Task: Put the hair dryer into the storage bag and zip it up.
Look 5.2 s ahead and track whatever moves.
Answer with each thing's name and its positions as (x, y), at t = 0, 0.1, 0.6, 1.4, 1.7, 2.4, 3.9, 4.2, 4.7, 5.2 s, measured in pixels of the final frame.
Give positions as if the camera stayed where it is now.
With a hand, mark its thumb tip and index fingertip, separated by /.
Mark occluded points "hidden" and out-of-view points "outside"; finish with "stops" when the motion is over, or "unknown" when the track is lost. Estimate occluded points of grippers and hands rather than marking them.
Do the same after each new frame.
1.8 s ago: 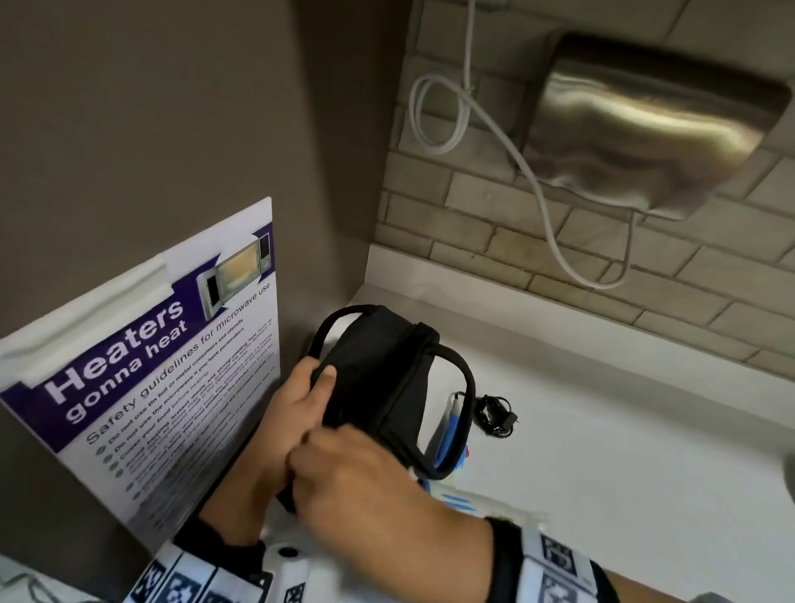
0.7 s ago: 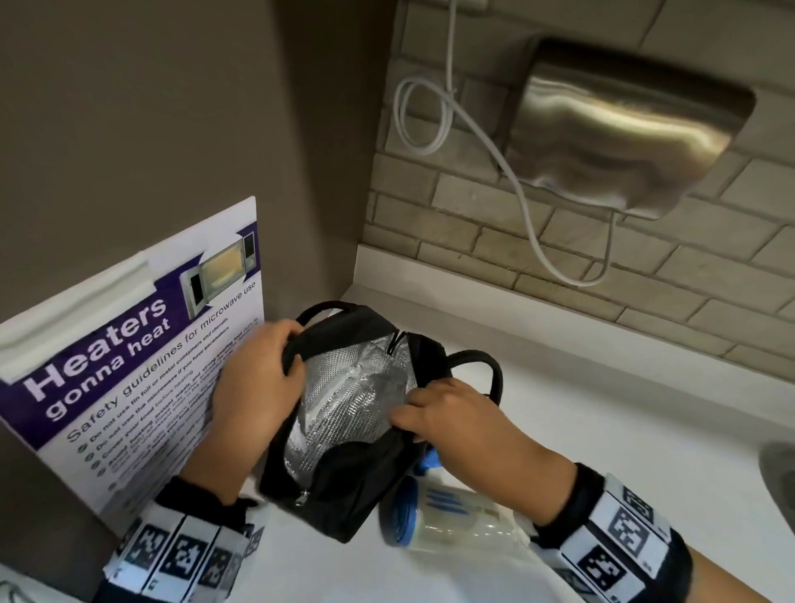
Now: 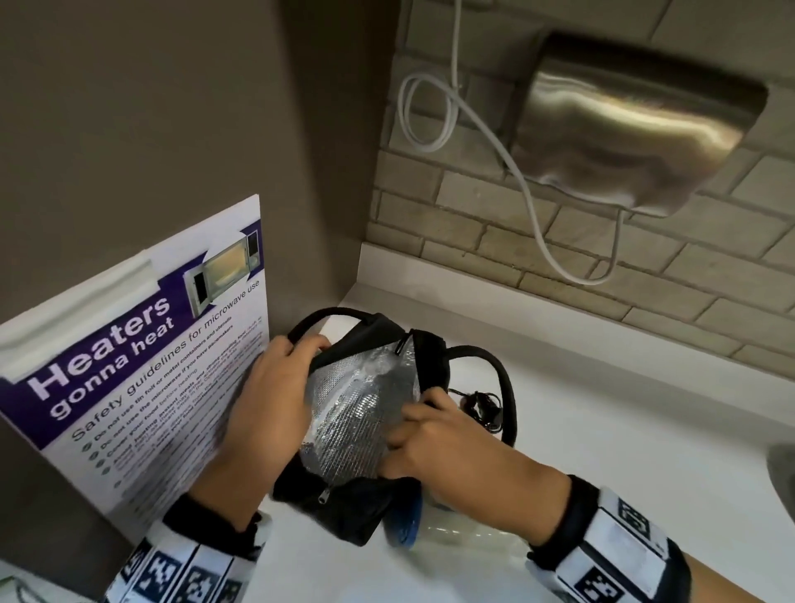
black zippered bag with handles: (363, 423) (366, 421) (364, 418) (368, 407) (368, 407) (368, 407) (340, 420) (387, 455) (383, 463) (369, 450)
white and blue appliance with clear nozzle: (457, 528) (457, 528) (457, 528) (489, 526) (485, 522) (534, 429) (355, 453) (355, 453) (355, 453) (338, 433)
small blue tool with black cord: (478, 410) (478, 410) (478, 410) (478, 410) (450, 432) hidden (441, 299) (399, 358) hidden hidden
left hand: (298, 390)/(328, 342) (295, 394)/(329, 344) (331, 399)/(307, 349) outside/(479, 537) (459, 566)/(487, 490) (540, 485)/(547, 363) (300, 357)/(298, 307) (336, 361)/(347, 326) (346, 366)/(363, 334) (343, 375)/(329, 366)
right hand: (419, 468)/(395, 487) (448, 446)/(423, 476) (403, 456)/(375, 402) (487, 426)/(482, 399) (478, 440)/(482, 417) (554, 356)/(525, 367) (390, 359)/(387, 368) (348, 422)/(336, 417) (366, 449)/(343, 419) (338, 453)/(330, 386)

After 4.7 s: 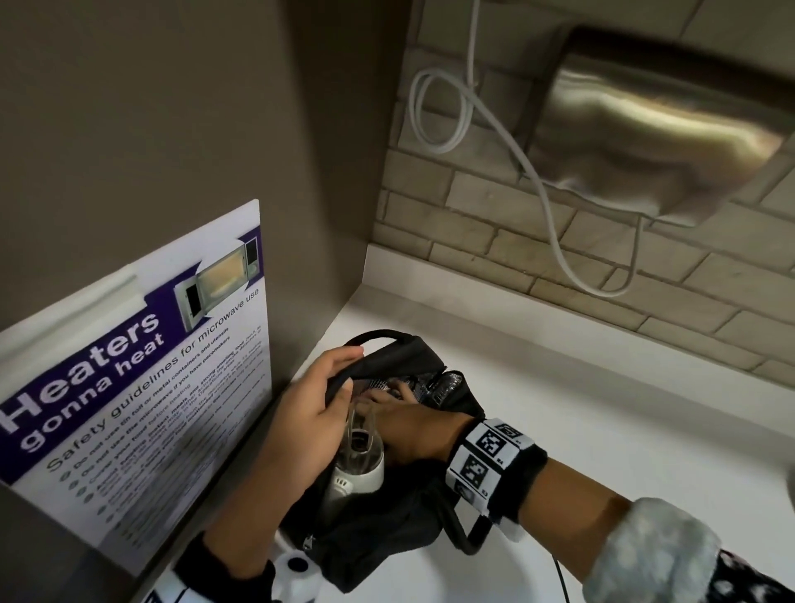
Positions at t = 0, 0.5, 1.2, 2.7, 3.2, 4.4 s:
black zippered bag with handles: (385, 479) (371, 469) (365, 468) (365, 460) (374, 445) (367, 459)
white and blue appliance with clear nozzle: (355, 466) (338, 458) (361, 467) hidden hidden hidden
left hand: (348, 380)/(367, 347) (346, 390)/(331, 381) (357, 459)/(340, 380) (345, 411)/(323, 431) (328, 471)/(311, 477) (351, 400)/(346, 417)
right hand: (368, 464)/(345, 431) (338, 479)/(331, 405) (396, 368)/(393, 341) (362, 372)/(359, 366) (372, 365)/(368, 359) (363, 402)/(362, 400)

